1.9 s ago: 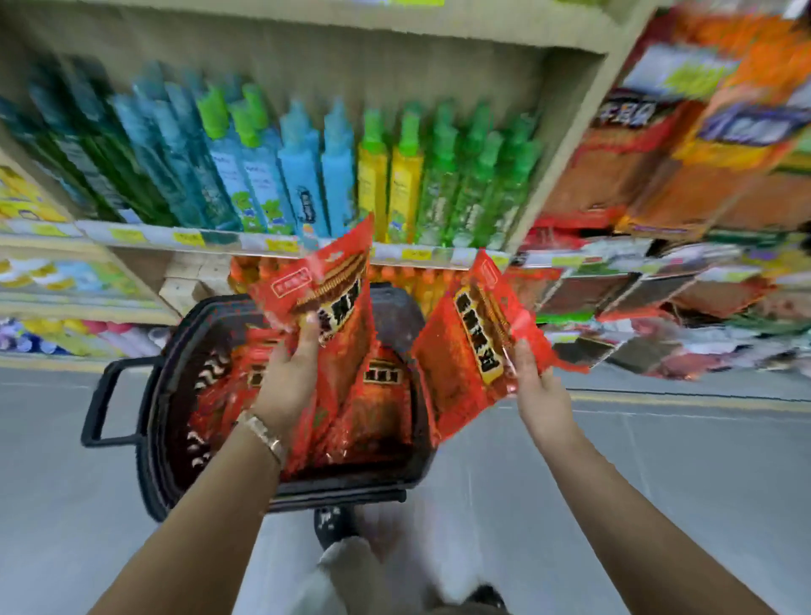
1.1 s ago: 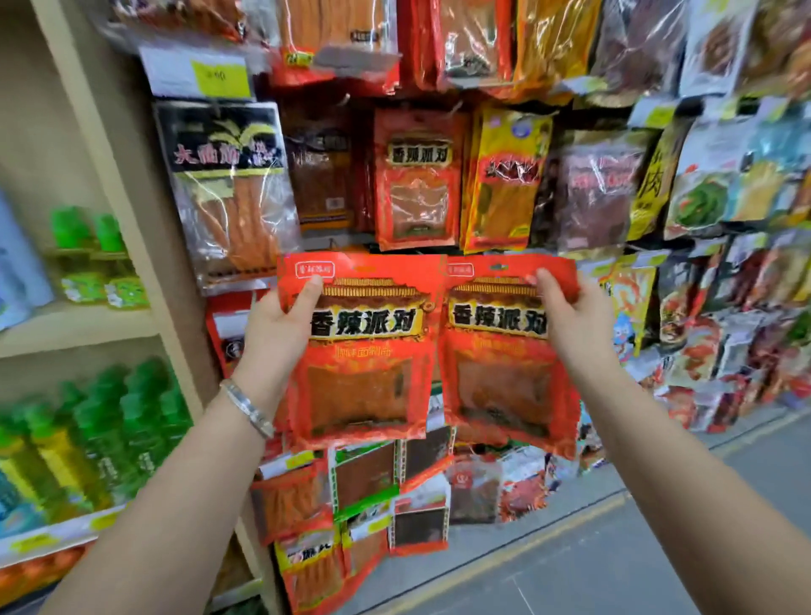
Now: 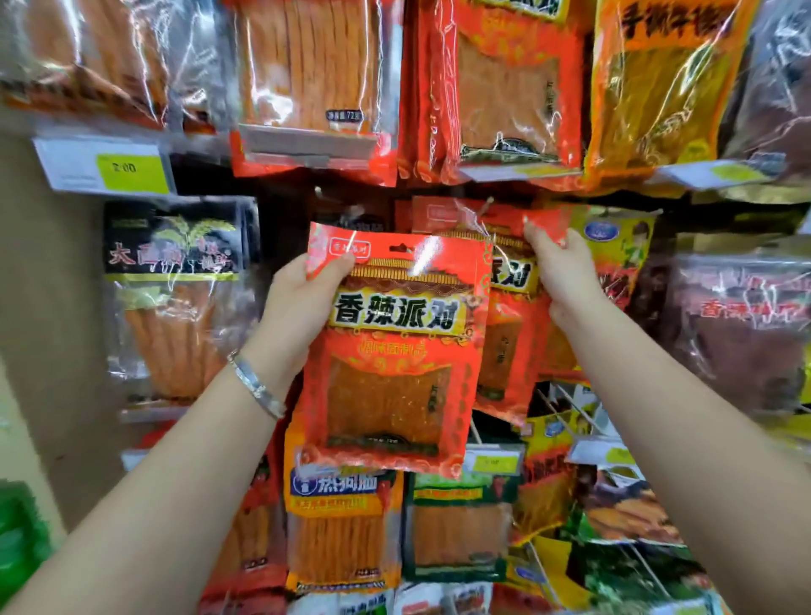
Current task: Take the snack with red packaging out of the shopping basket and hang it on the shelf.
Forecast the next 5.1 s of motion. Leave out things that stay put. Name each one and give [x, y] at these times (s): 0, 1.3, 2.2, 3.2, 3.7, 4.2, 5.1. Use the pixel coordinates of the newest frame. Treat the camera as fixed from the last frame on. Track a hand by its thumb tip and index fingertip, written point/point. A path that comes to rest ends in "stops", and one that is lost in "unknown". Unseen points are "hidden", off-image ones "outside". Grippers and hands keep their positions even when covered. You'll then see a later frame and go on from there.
red snack packet: [394, 349] [489, 314] [449, 285] hidden hidden hidden hidden
left hand: [351, 253]/[362, 260] [471, 266]/[439, 185] [432, 323]/[420, 282] outside unknown
right hand: [523, 223]/[523, 233] [543, 213]/[540, 231] [468, 299]/[468, 271] outside outside outside outside

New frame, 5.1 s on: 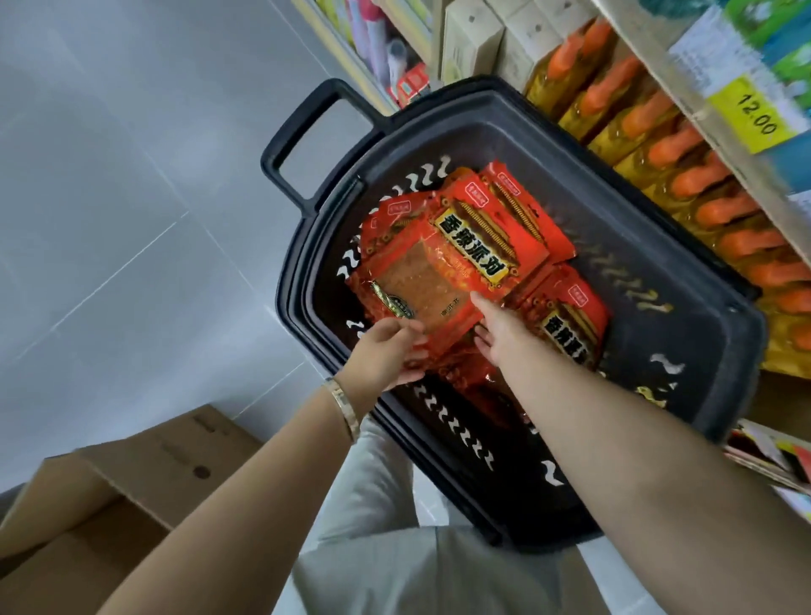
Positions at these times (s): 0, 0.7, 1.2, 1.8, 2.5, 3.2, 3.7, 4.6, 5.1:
red snack packet: [444, 266] [461, 289] [345, 288] [346, 283] [362, 282] outside hidden hidden hidden
red snack packet: hidden hidden [458, 283] [458, 278] [504, 325] outside hidden hidden hidden
left hand: [413, 325]/[423, 328] [405, 214]/[395, 235] [322, 238]/[306, 238] [326, 233]/[312, 233] [342, 223]/[338, 225] unknown
right hand: [468, 294]/[474, 307] [522, 300]/[524, 298] [475, 276]/[490, 275] [473, 281]/[478, 288] [523, 312]/[533, 307] outside unknown

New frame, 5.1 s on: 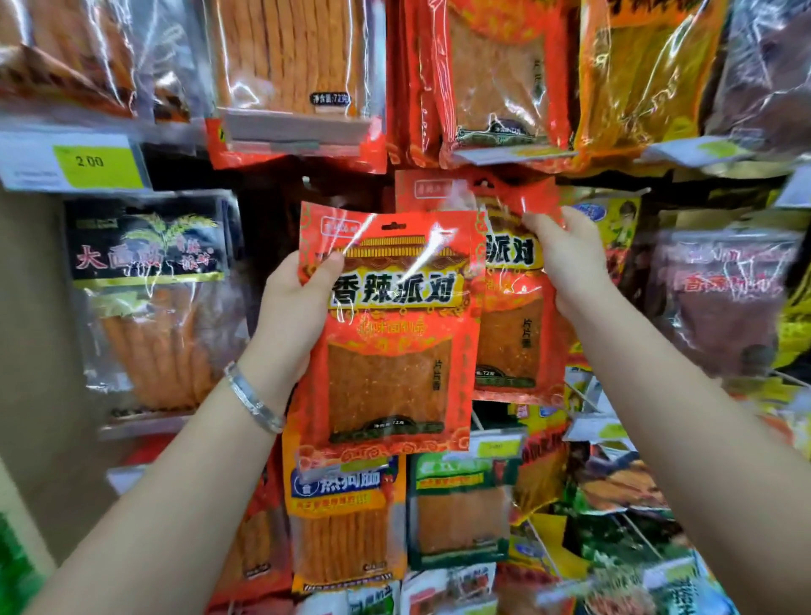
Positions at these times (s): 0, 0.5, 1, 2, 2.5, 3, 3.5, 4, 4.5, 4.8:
red snack packet: [390, 332] [418, 324] [497, 287] [496, 299] [485, 283] [467, 292] [443, 275] [437, 273] hidden hidden
red snack packet: [513, 289] [512, 248] hidden hidden hidden hidden hidden hidden hidden hidden
left hand: [338, 251]/[348, 246] [369, 242]/[377, 239] [458, 219]/[451, 138] [438, 233]/[444, 154] [441, 224]/[448, 152] [437, 284]/[429, 222] [419, 306]/[406, 260] [430, 309]/[430, 288] outside outside
right hand: [522, 215]/[523, 224] [524, 216]/[530, 218] [546, 183]/[539, 187] [538, 186]/[537, 179] [531, 192]/[527, 200] [514, 236]/[565, 198] [459, 289]/[457, 254] [466, 304]/[460, 286] outside outside

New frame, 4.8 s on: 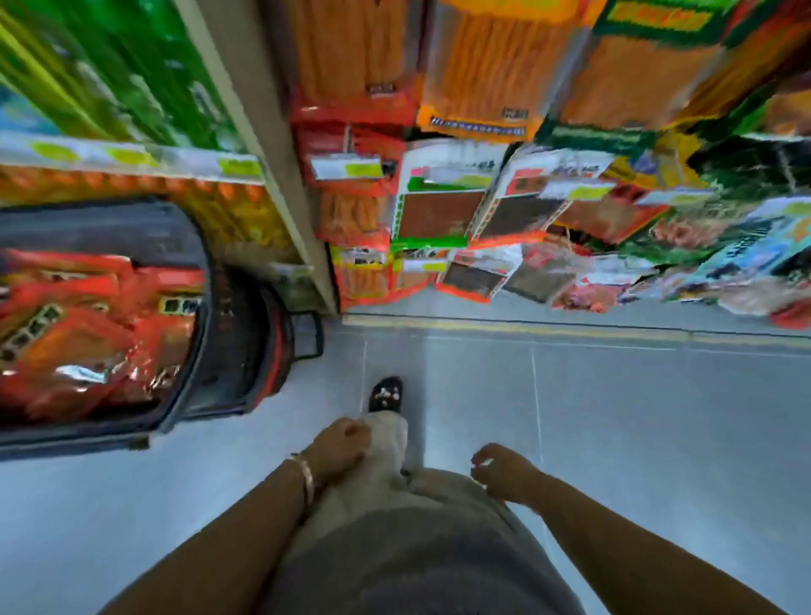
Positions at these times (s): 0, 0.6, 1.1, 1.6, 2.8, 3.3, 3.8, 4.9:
red snack packet: [63, 355] [63, 355] [63, 355] [60, 343] outside outside [11, 243] hidden
red snack packet: hidden hidden [94, 286] [94, 286] [101, 323] [76, 309] [168, 254] hidden
left hand: [371, 437]/[368, 444] [188, 520]/[202, 511] outside outside outside outside outside unknown
right hand: [472, 469]/[473, 462] [331, 458]/[331, 461] [68, 344]/[60, 341] [90, 324]/[115, 305] [101, 304]/[137, 312] [112, 290]/[117, 294] [197, 257]/[195, 252] unknown

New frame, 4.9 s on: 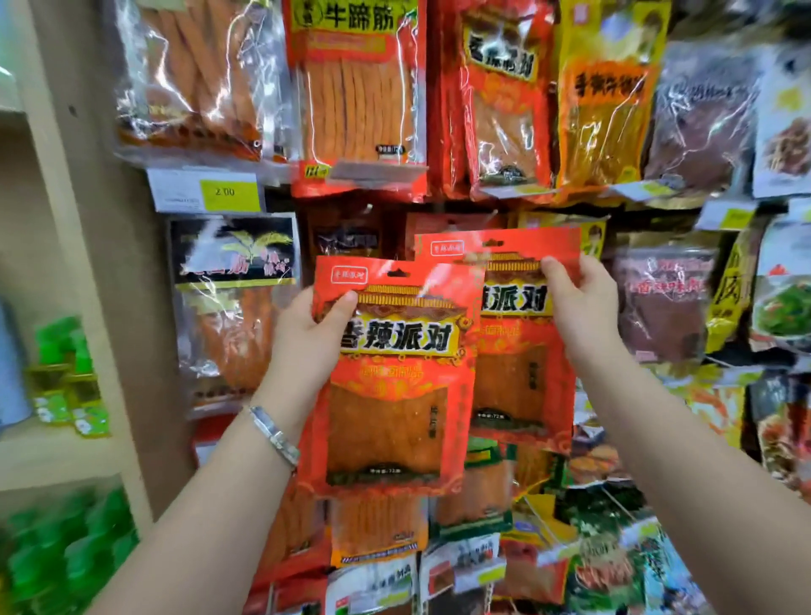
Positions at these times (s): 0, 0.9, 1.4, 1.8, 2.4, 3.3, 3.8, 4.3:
red snack packet: [393, 377] [444, 334] [507, 303] [513, 295] [469, 288] [457, 284] hidden hidden
red snack packet: [513, 340] [494, 259] hidden hidden hidden hidden hidden hidden
left hand: [351, 290]/[359, 292] [411, 270]/[419, 269] [478, 256]/[442, 199] [506, 250]/[491, 191] [450, 321]/[450, 272] [440, 328]/[442, 311] outside unknown
right hand: [546, 258]/[542, 272] [517, 250]/[536, 240] [530, 223]/[534, 235] [525, 214]/[525, 220] [500, 304]/[512, 260] [474, 324]/[468, 309] outside outside

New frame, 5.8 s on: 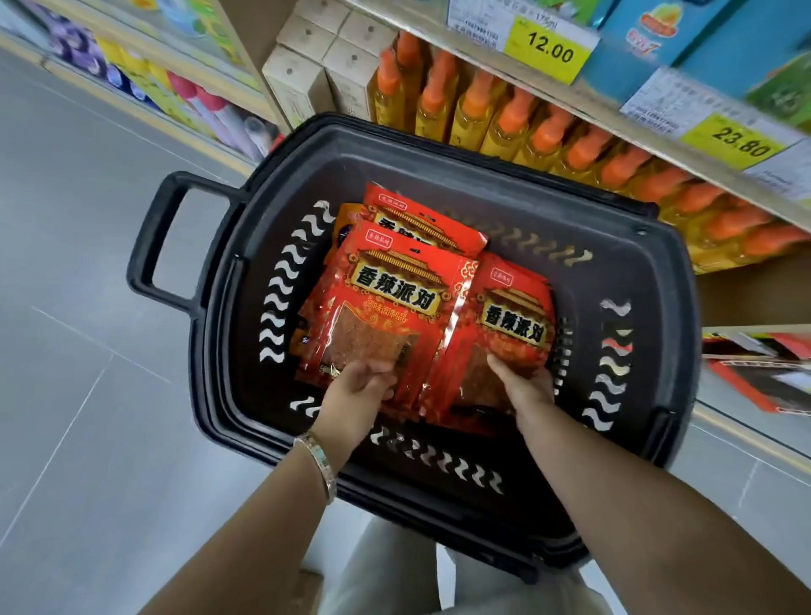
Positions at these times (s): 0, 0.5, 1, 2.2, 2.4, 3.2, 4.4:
red snack packet: [383, 317] [382, 315] [354, 302] [361, 333] [360, 293] hidden hidden
red snack packet: [498, 345] [484, 351] [454, 326] [492, 357] [532, 357] hidden hidden
left hand: [385, 373]/[391, 368] [385, 375]/[388, 370] [391, 324]/[377, 326] [345, 307]/[355, 313] [348, 288]/[347, 293] unknown
right hand: [484, 354]/[522, 359] [474, 353]/[518, 358] [479, 343]/[479, 324] [526, 321]/[529, 327] [592, 352]/[568, 366] unknown

